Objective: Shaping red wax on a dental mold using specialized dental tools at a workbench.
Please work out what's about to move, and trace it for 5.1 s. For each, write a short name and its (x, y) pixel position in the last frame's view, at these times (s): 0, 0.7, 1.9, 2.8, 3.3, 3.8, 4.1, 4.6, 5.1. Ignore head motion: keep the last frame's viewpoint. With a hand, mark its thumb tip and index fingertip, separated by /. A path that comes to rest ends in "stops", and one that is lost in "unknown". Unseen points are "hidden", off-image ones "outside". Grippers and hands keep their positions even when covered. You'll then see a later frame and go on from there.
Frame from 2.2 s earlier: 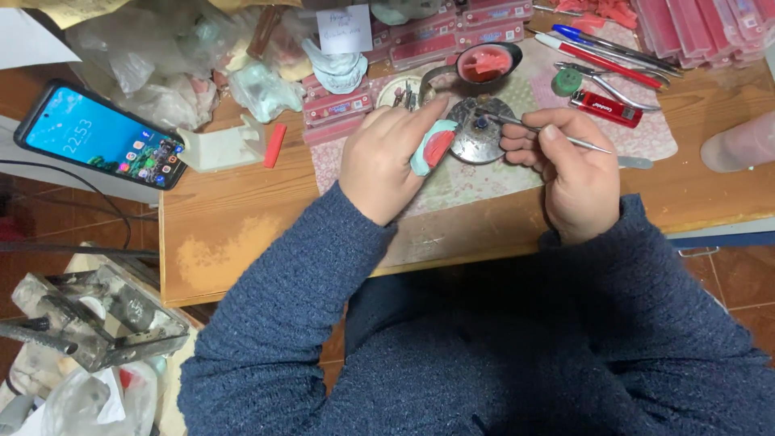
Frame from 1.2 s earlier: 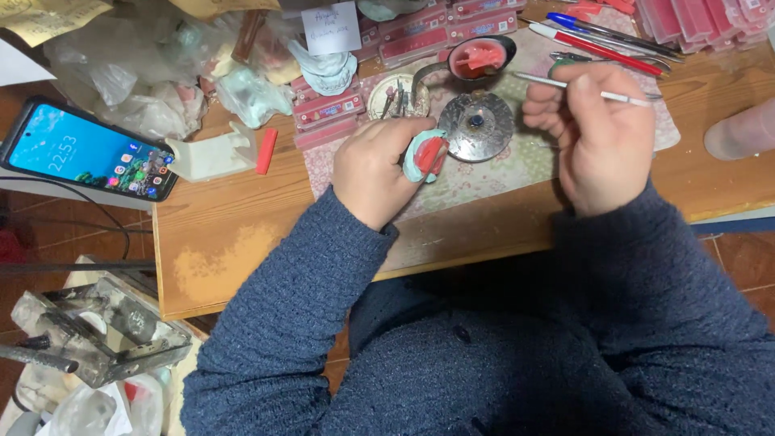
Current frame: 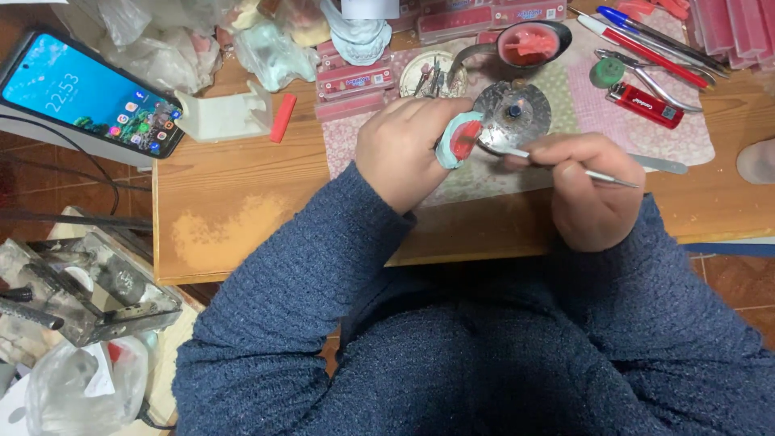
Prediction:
metal wax spatula: (555, 163) (584, 124) (592, 123) stops
right hand: (569, 160)/(546, 160) (597, 111)/(576, 113) (606, 113)/(585, 111) stops

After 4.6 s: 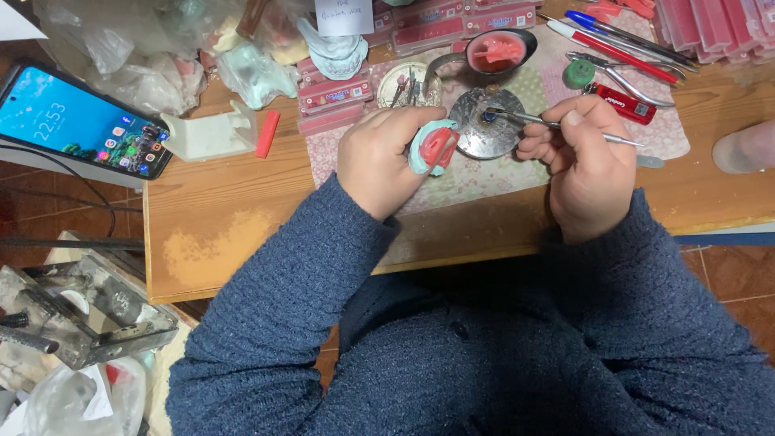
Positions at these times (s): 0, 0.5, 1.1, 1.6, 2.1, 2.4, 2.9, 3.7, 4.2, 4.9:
metal wax spatula: (563, 127) (565, 127) (560, 130) (525, 161) (523, 163) (517, 171) (524, 171) (524, 176) (526, 175) (581, 77)
right hand: (573, 116)/(556, 114) (573, 117)/(556, 115) (571, 122)/(548, 120) (537, 164)/(505, 157) (536, 163)/(505, 156) (527, 172)/(496, 161) (527, 172)/(499, 163) (520, 185)/(494, 174) (523, 185)/(497, 175) (601, 66)/(574, 71)

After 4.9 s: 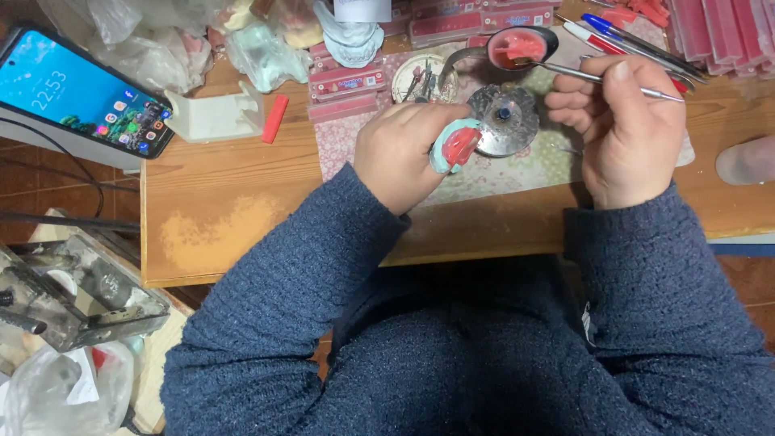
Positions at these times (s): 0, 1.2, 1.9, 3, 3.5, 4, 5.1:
metal wax spatula: (601, 80) (550, 157) (601, 73) (550, 151) (531, 180) (536, 193) (519, 193)
right hand: (622, 70)/(594, 74) (561, 150)/(536, 156) (630, 63)/(598, 76) (577, 146)/(550, 155) (547, 181)/(526, 174) (544, 186)/(524, 178) (538, 192)/(522, 179)

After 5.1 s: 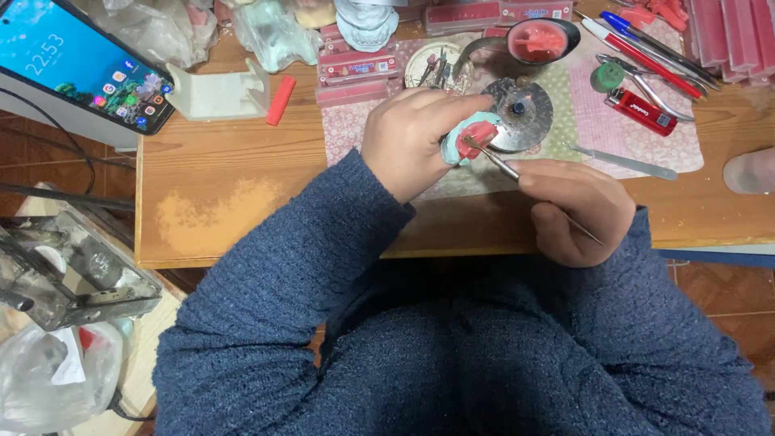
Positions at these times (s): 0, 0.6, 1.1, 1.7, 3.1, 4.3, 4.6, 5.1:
metal wax spatula: (534, 189) (544, 186) (546, 188) (546, 202) (550, 185) (612, 110) (623, 112) (638, 91)
left hand: (490, 133)/(487, 103) (489, 135)/(487, 104) (490, 134)/(487, 103) (490, 134)/(487, 102) (488, 136)/(487, 103) (487, 135)/(486, 101) (486, 138)/(491, 104) (475, 151)/(506, 115)
right hand: (553, 190)/(539, 175) (537, 193)/(530, 174) (542, 198)/(532, 181) (551, 201)/(541, 182) (537, 202)/(532, 180) (619, 109)/(610, 99) (630, 116)/(620, 110) (687, 88)/(638, 100)

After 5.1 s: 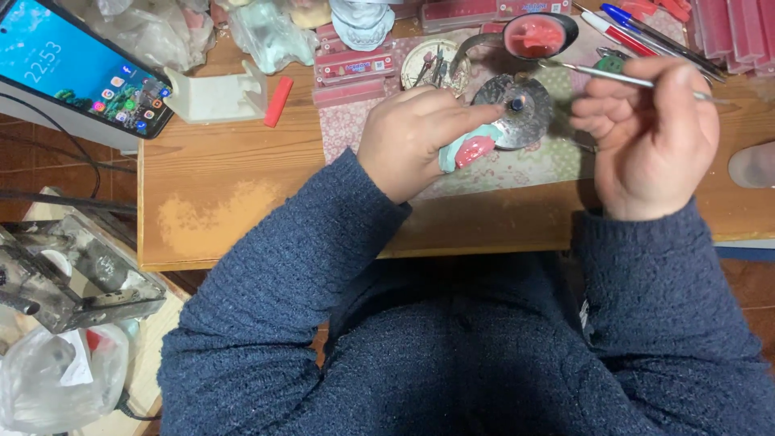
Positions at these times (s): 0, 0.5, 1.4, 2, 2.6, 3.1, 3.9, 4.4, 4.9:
light blue dental mold with red wax: (469, 149) (469, 144) (465, 143) (466, 142) (464, 140) (459, 134) stops
metal wax spatula: (636, 81) (624, 64) (568, 137) (571, 140) (622, 96) (600, 114) (623, 93) (544, 171) (534, 180)
left hand: (470, 147)/(499, 109) (483, 144)/(497, 108) (477, 144)/(492, 105) (478, 142)/(493, 107) (479, 145)/(489, 105) (475, 138)/(482, 95) (478, 135)/(480, 96) (474, 135)/(475, 92) (475, 132)/(475, 93)
right hand: (685, 76)/(636, 90) (657, 57)/(617, 70) (609, 123)/(575, 142) (610, 130)/(582, 145) (672, 84)/(620, 102) (616, 103)/(601, 116) (633, 93)/(618, 93) (547, 182)/(533, 164) (529, 193)/(521, 172)

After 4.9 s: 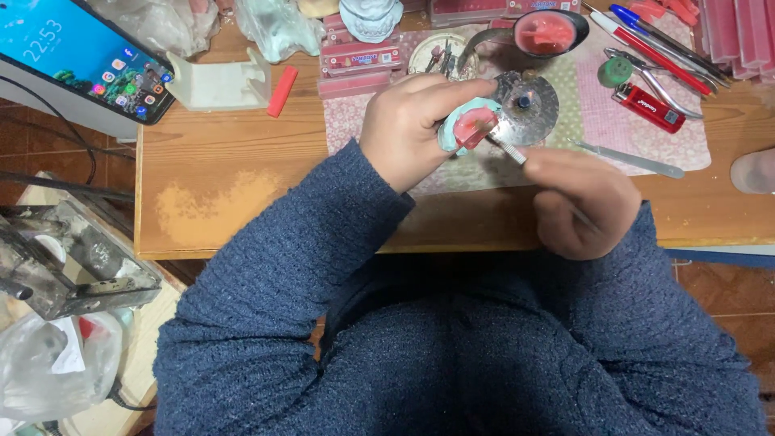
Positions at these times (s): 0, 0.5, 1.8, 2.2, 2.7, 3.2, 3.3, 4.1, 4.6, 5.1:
light blue dental mold with red wax: (470, 125) (470, 125) (469, 126) (469, 127) (469, 128) (468, 126) (469, 126) (470, 126) (473, 121) (488, 123)
metal wax spatula: (545, 177) (527, 182) (544, 178) (528, 179) (527, 184) (526, 193) (556, 173) (630, 106) (597, 131) (588, 116)
left hand: (488, 127)/(489, 88) (486, 126)/(490, 87) (488, 125)/(489, 89) (487, 124)/(489, 89) (485, 124)/(490, 91) (485, 124)/(488, 88) (483, 127)/(488, 88) (489, 123)/(492, 86) (483, 127)/(502, 80) (491, 142)/(508, 86)
right hand: (540, 190)/(532, 169) (525, 189)/(523, 163) (538, 190)/(532, 165) (527, 186)/(526, 159) (521, 194)/(520, 166) (526, 200)/(525, 173) (544, 183)/(542, 160) (632, 104)/(622, 95) (570, 154)/(576, 147) (484, 176)/(560, 142)

